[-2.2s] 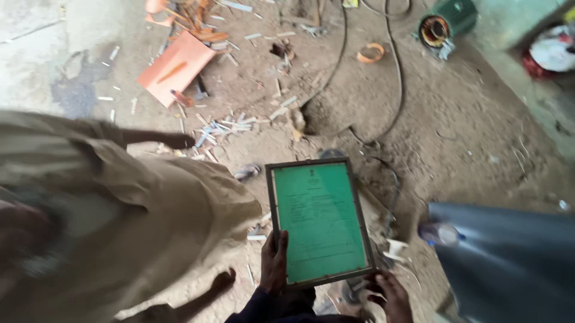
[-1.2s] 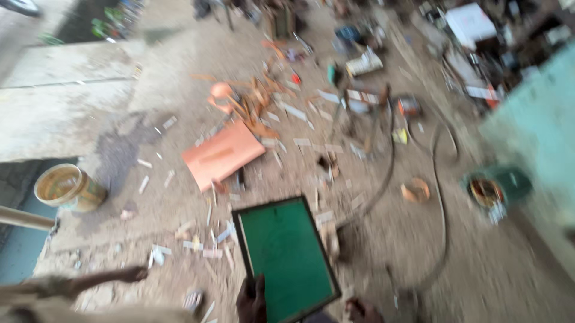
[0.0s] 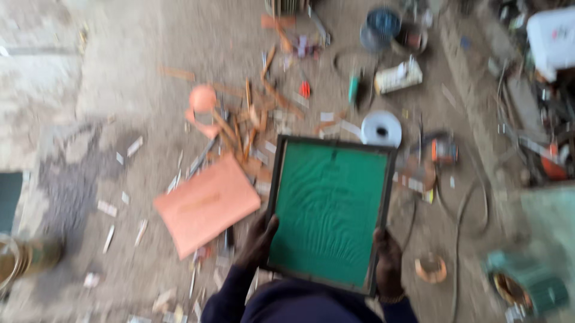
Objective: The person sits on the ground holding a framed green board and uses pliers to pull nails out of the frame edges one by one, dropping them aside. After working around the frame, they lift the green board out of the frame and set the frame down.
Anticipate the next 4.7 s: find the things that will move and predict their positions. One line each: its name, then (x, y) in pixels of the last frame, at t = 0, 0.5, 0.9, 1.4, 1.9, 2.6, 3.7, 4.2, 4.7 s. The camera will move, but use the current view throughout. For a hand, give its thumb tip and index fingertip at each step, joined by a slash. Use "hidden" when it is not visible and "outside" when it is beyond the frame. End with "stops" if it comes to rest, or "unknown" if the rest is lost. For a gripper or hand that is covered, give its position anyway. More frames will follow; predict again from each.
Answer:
framed green board: (329, 214) (327, 100) (301, 66) (284, 82) (278, 76) (284, 95) (281, 82) (279, 80) (279, 77)
left hand: (281, 212)/(284, 209) (271, 87)/(281, 93) (259, 49)/(264, 63) (265, 71)/(263, 80) (272, 62)/(272, 71) (274, 80)/(273, 86) (281, 64)/(276, 73) (283, 61)/(284, 66) (283, 60)/(282, 66)
right hand: (382, 234)/(374, 227) (371, 111)/(366, 125) (343, 59)/(332, 71) (314, 47)/(317, 46) unknown

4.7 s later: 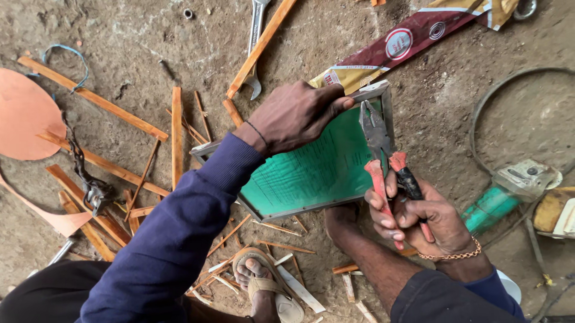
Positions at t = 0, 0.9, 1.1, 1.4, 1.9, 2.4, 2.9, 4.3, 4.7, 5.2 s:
framed green board: (305, 161) (296, 152) (290, 157) (288, 159) (296, 133) (324, 95) (336, 125) (334, 119) (332, 112) (332, 111)
red-handled pliers: (384, 157) (398, 121) (394, 100) (394, 101) (398, 149) (348, 144) (305, 155) (292, 156) (290, 144) (286, 140)
left hand: (346, 105)/(334, 104) (284, 81)/(283, 87) (268, 84)/(261, 99) (266, 86)/(260, 99) (244, 78)/(244, 87) (233, 126)/(249, 119) (271, 145)/(284, 151) (258, 126)/(271, 134) (244, 94)/(259, 106) (245, 98)/(257, 101)
right hand: (408, 224)/(394, 193) (398, 172)/(394, 147) (397, 147)/(386, 122) (405, 142)/(389, 117) (422, 211)/(392, 176) (382, 203)/(347, 168) (337, 187)/(306, 166) (316, 193)/(299, 168) (315, 175)/(284, 152) (312, 173)/(287, 156)

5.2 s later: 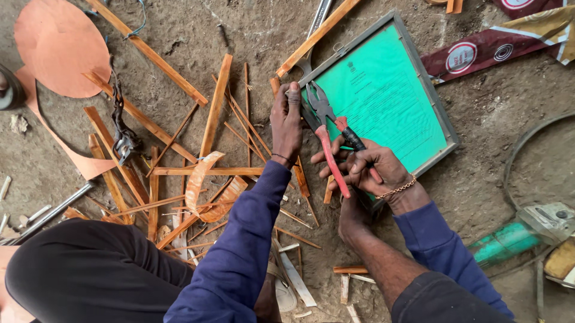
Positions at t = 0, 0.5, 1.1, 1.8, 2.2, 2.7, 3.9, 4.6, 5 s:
framed green board: (379, 108) (380, 110) (379, 99) (378, 104) (355, 88) (359, 93) (375, 150) (383, 145) (382, 144)
red-handled pliers: (330, 126) (330, 132) (333, 127) (330, 133) (424, 145) (464, 111) (387, 130) (338, 156) (337, 155)
left hand: (296, 75)/(303, 83) (289, 72)/(297, 84) (297, 76)/(298, 85) (291, 79)/(293, 89) (266, 63)/(269, 68) (265, 79)/(275, 98) (336, 219)/(329, 214) (302, 97)/(310, 102) (304, 100)/(311, 103)
right hand: (349, 164)/(326, 143) (347, 184)/(331, 152) (354, 162)/(332, 149) (349, 182)/(338, 160) (423, 200)/(420, 179) (457, 146)/(456, 134) (389, 175)/(379, 135) (349, 192)/(324, 144) (349, 195)/(331, 164)

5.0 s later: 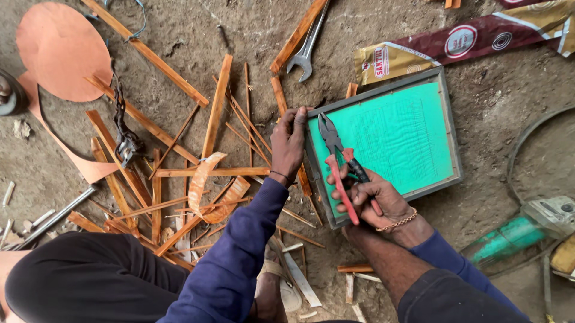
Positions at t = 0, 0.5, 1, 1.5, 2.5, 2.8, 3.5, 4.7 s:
framed green board: (384, 144) (383, 142) (382, 146) (361, 127) (367, 145) (368, 146) (369, 147) (339, 147)
red-handled pliers: (339, 155) (336, 158) (342, 159) (369, 169) (361, 138) (351, 118) (349, 116) (487, 88)
left hand: (305, 102)/(311, 104) (307, 104)/(312, 106) (308, 106)/(309, 109) (280, 78)/(280, 78) (295, 95)/(306, 95) (295, 96)/(308, 96) (295, 99)/(307, 99) (256, 105)/(262, 103)
right hand: (351, 195)/(332, 165) (350, 198)/(329, 169) (356, 206)/(345, 179) (387, 215)/(379, 192) (394, 159)/(369, 138) (390, 122)/(355, 114) (378, 115)/(355, 103) (465, 142)/(451, 108)

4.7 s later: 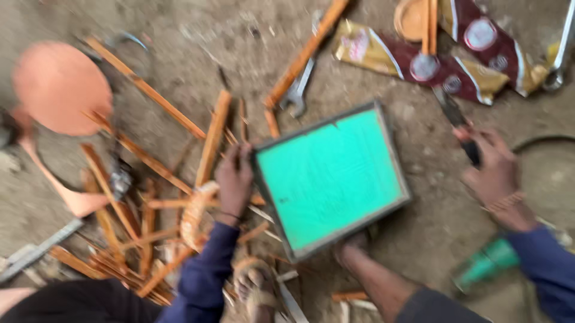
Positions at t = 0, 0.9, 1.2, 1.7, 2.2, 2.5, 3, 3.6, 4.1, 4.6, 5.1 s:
framed green board: (331, 179) (340, 177) (342, 175) (343, 174) (346, 178) stops
red-handled pliers: (460, 126) (327, 178) (321, 178) (319, 178) (318, 179) (325, 192) (409, 145) (349, 162) (346, 162) (344, 161) (345, 172)
left hand: (252, 141)/(257, 138) (282, 148)/(268, 148) (284, 144)/(271, 145) (285, 144)/(274, 142) (291, 146)/(282, 141) (294, 141)/(283, 132) (299, 145)/(282, 141) (308, 139)/(298, 138) (311, 134)/(296, 136) (322, 127)/(310, 120) (329, 128)/(311, 125)
right hand: (446, 173)/(431, 143) (347, 210)/(317, 188) (336, 215)/(306, 189) (335, 214)/(308, 190) (334, 219)/(323, 199) (337, 231)/(329, 208) (408, 193)/(394, 165) (366, 201)/(343, 163) (364, 201)/(339, 177) (360, 201)/(338, 177) (351, 214)/(346, 198)

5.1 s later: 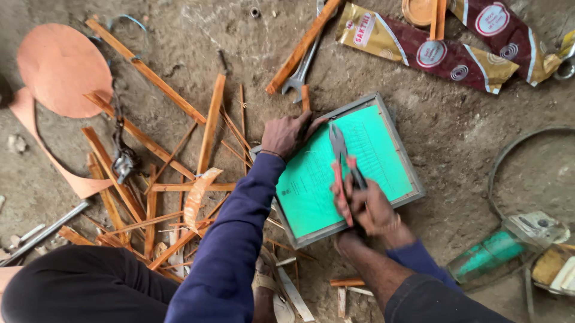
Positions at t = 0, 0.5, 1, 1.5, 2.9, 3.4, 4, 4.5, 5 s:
framed green board: (341, 169) (335, 171) (336, 169) (338, 176) (319, 155) (299, 153) (350, 152) stops
red-handled pliers: (343, 161) (399, 135) (369, 138) (373, 147) (399, 172) (424, 156) (311, 151) (305, 150) (303, 144)
left hand: (329, 118)/(312, 114) (328, 121)/(310, 112) (328, 121)/(310, 113) (332, 122)/(310, 115) (321, 55)/(313, 69) (251, 54)/(250, 89) (273, 94)/(277, 97) (284, 92)/(280, 102) (283, 93)/(284, 99)
right hand: (348, 203)/(344, 188) (391, 183)/(379, 152) (376, 180)/(355, 154) (375, 188)/(373, 172) (397, 224)/(395, 203) (426, 206)/(405, 168) (330, 182)/(304, 154) (315, 187)/(304, 159) (312, 184)/(291, 156)

